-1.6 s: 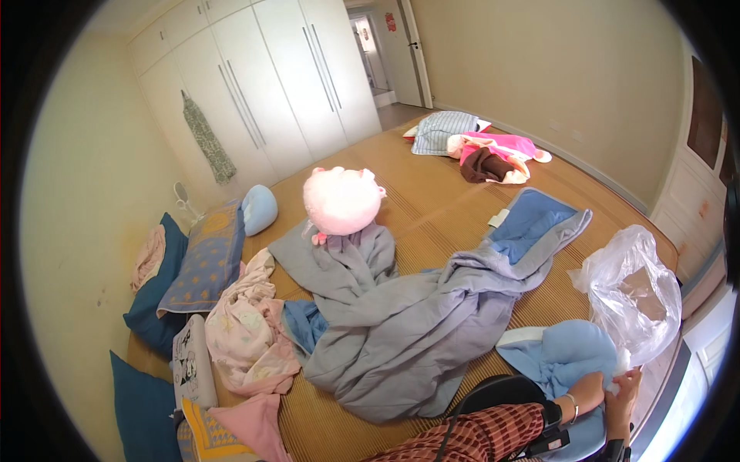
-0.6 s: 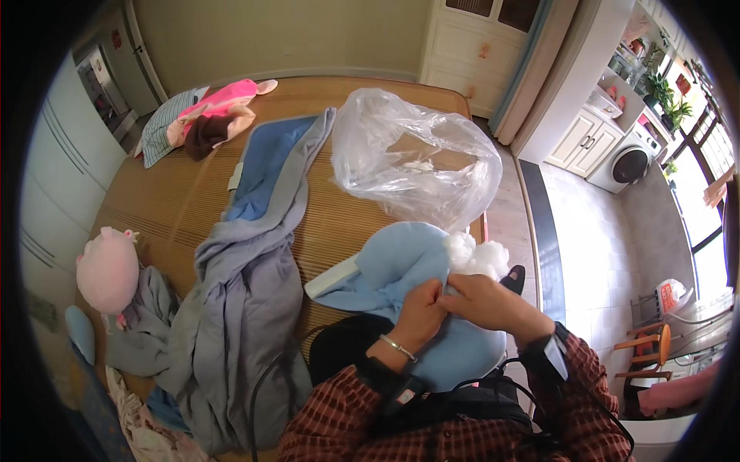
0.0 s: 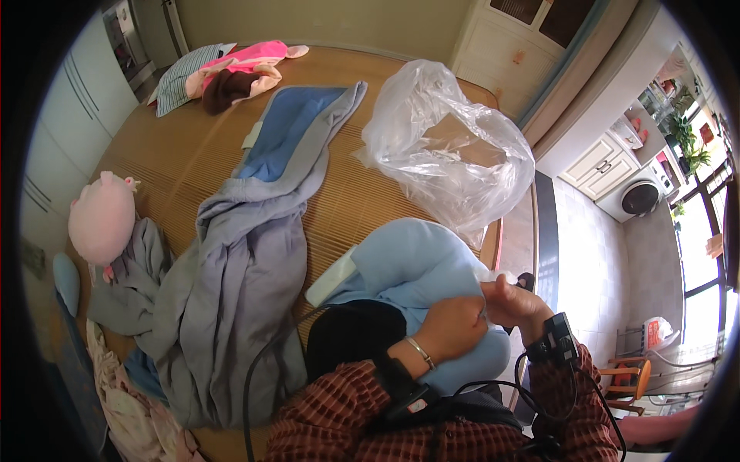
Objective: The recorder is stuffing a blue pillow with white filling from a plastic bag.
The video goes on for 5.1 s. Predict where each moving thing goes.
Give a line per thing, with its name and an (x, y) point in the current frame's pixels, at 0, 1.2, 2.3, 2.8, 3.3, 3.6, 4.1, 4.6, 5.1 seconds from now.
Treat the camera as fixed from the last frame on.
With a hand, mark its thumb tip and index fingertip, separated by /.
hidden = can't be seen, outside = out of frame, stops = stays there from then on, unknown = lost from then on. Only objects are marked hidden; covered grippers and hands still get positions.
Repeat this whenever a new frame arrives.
light blue pillow: (423, 283) (460, 236) (441, 240) (447, 231) (437, 231) (429, 233) (429, 226) (431, 222) (422, 223)
clump of white filling: (495, 277) (467, 285) (462, 271) (459, 270) (462, 267) (463, 264) (464, 259) (465, 254) (461, 246)
left hand: (483, 316)/(475, 316) (452, 250)/(447, 244) (454, 272)/(443, 275) (441, 253)/(431, 257) (447, 261)/(437, 264) (457, 277)/(447, 280) (441, 253)/(434, 258) (441, 254)/(431, 259) (441, 261)/(431, 269)
right hand: (498, 277)/(456, 297) (495, 290)/(502, 272) (427, 285)/(422, 280) (483, 283)/(475, 262) (447, 291)/(436, 270) (433, 297)/(423, 290) (434, 281)/(428, 277) (440, 289)/(433, 277) (420, 270)/(409, 254)

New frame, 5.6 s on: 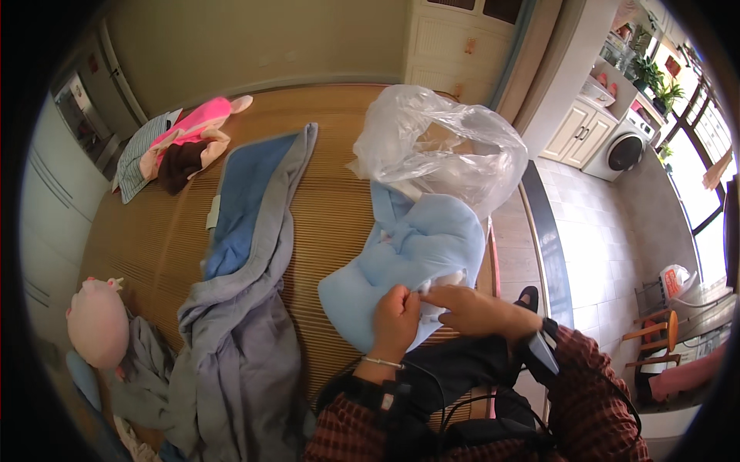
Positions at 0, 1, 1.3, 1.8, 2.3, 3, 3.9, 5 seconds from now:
light blue pillow: (407, 262) (394, 260) (387, 261) (440, 246) (428, 268) (410, 254) (407, 277) (420, 260)
left hand: (417, 294)/(410, 302) (444, 286)/(443, 286) (438, 286)/(437, 285) (470, 292)/(459, 289) (495, 307)/(485, 314) (436, 274)/(422, 285) (502, 319)/(482, 326) (452, 280)/(438, 271)
right hand: (441, 317)/(425, 303) (434, 311)/(432, 306) (415, 300)/(414, 301) (480, 305)/(478, 299) (469, 325)/(466, 327) (477, 299)/(458, 268) (469, 316)/(453, 295) (463, 279)/(457, 273)

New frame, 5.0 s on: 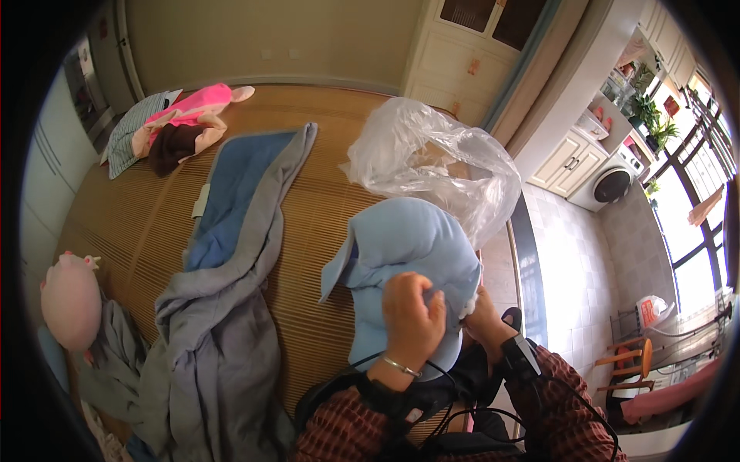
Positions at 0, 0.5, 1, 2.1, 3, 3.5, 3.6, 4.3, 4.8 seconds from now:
light blue pillow: (410, 271) (402, 273) (391, 270) (388, 273) (368, 262) (370, 260) (366, 259) (370, 272) (377, 270)
clear plastic bag: (436, 164) (436, 164) (436, 164) (436, 164) (436, 193) (451, 204) (449, 200) (470, 203) (520, 167)
clump of white filling: hidden hidden (435, 169) (435, 169) (435, 169) (441, 213) (432, 219) hidden hidden
left hand: (443, 294)/(430, 284) (445, 293)/(432, 269) (431, 283)/(427, 278) (439, 287)/(428, 298) (375, 260)/(365, 271) (393, 266)/(384, 276) (397, 268)/(387, 278) (432, 277)/(422, 285) (434, 279)/(422, 284)
right hand: (450, 294)/(444, 288) (429, 318)/(426, 317) (403, 314)/(394, 300) (406, 318)/(394, 311) (441, 262)/(427, 257) (439, 230)/(444, 213) (433, 236)/(436, 216) (437, 216)/(431, 210) (549, 174)/(524, 169)

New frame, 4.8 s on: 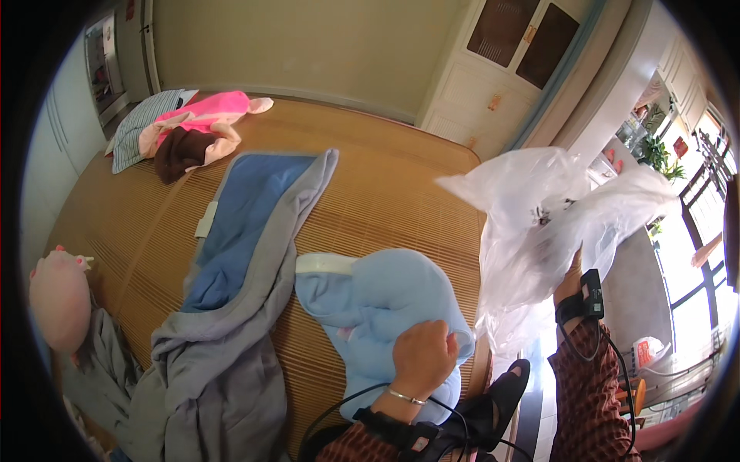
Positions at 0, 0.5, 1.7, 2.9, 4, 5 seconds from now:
light blue pillow: (395, 323) (394, 320) (403, 325) (496, 405) (480, 375) (466, 365)
clear plastic bag: (549, 225) (535, 155) (461, 196) stops
clump of white filling: hidden hidden (457, 354) hidden (486, 408) (488, 414)
left hand: (454, 337)/(442, 341) (452, 337)/(439, 342) (440, 327)/(430, 332) (544, 441)/(538, 436) (443, 409)/(451, 388) (450, 391)/(450, 381)
right hand: (575, 233)/(549, 225) (563, 158)/(546, 142) (441, 376)/(444, 352) (493, 452)/(476, 450) (497, 427)/(500, 412) (446, 455)/(447, 452)

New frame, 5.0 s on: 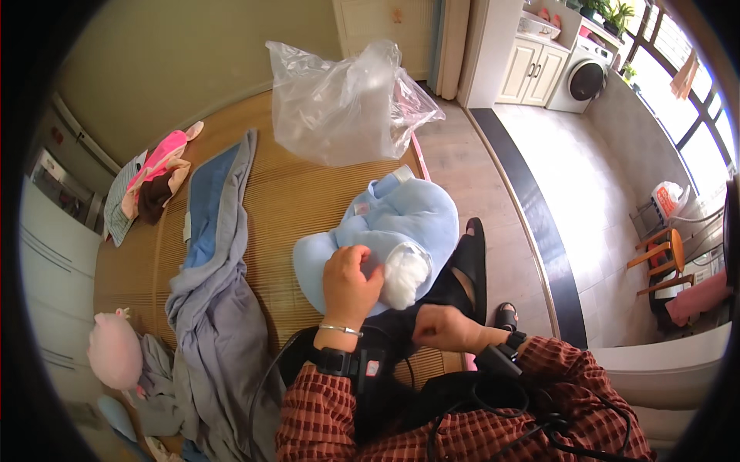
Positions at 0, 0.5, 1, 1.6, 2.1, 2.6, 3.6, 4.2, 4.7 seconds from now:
light blue pillow: (382, 237) (379, 236) (375, 240) (373, 237) (387, 233) (382, 231) (379, 225) (375, 224) (371, 219)
left hand: (381, 267)/(369, 255) (393, 255)/(391, 253) (410, 259)/(402, 266) (413, 254)/(404, 260) (371, 227)/(364, 220) (384, 231)/(380, 230) (382, 220)/(378, 222) (380, 225)/(380, 220) (396, 228)/(398, 226)
right hand: (419, 340)/(420, 337) (412, 293)/(403, 264) (397, 283)/(406, 282) (389, 271)/(389, 262) (398, 282)/(391, 269) (395, 283)/(401, 280) (405, 276)/(401, 265) (393, 245)/(388, 244) (415, 221)/(406, 231)

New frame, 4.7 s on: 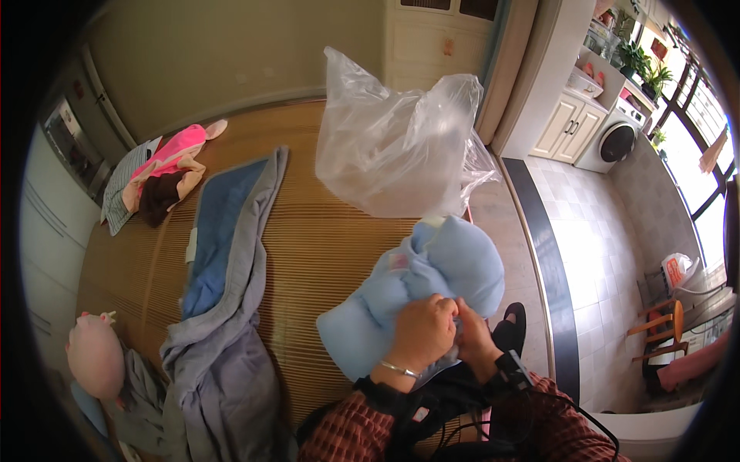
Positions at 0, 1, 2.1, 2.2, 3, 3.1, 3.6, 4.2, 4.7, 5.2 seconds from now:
light blue pillow: (414, 291) (460, 308) (452, 311) (451, 313) (464, 320) (466, 323) (459, 325) (459, 327) (468, 329) (461, 322)
left hand: (447, 312)/(448, 310) (412, 312)/(400, 265) (404, 306)/(411, 284) (407, 304)/(414, 279) (438, 308)/(443, 294) (435, 314)/(437, 294) (426, 310)/(427, 287) (437, 302)/(445, 282) (430, 298)/(427, 263) (399, 304)/(404, 284)
right hand: (459, 298)/(445, 306) (484, 342)/(478, 323) (500, 347)/(492, 333) (496, 350)/(488, 334) (478, 337)/(462, 332) (486, 340)/(469, 329) (490, 344)/(476, 323) (479, 371)/(472, 331) (511, 348)/(468, 335) (511, 343)/(493, 315)

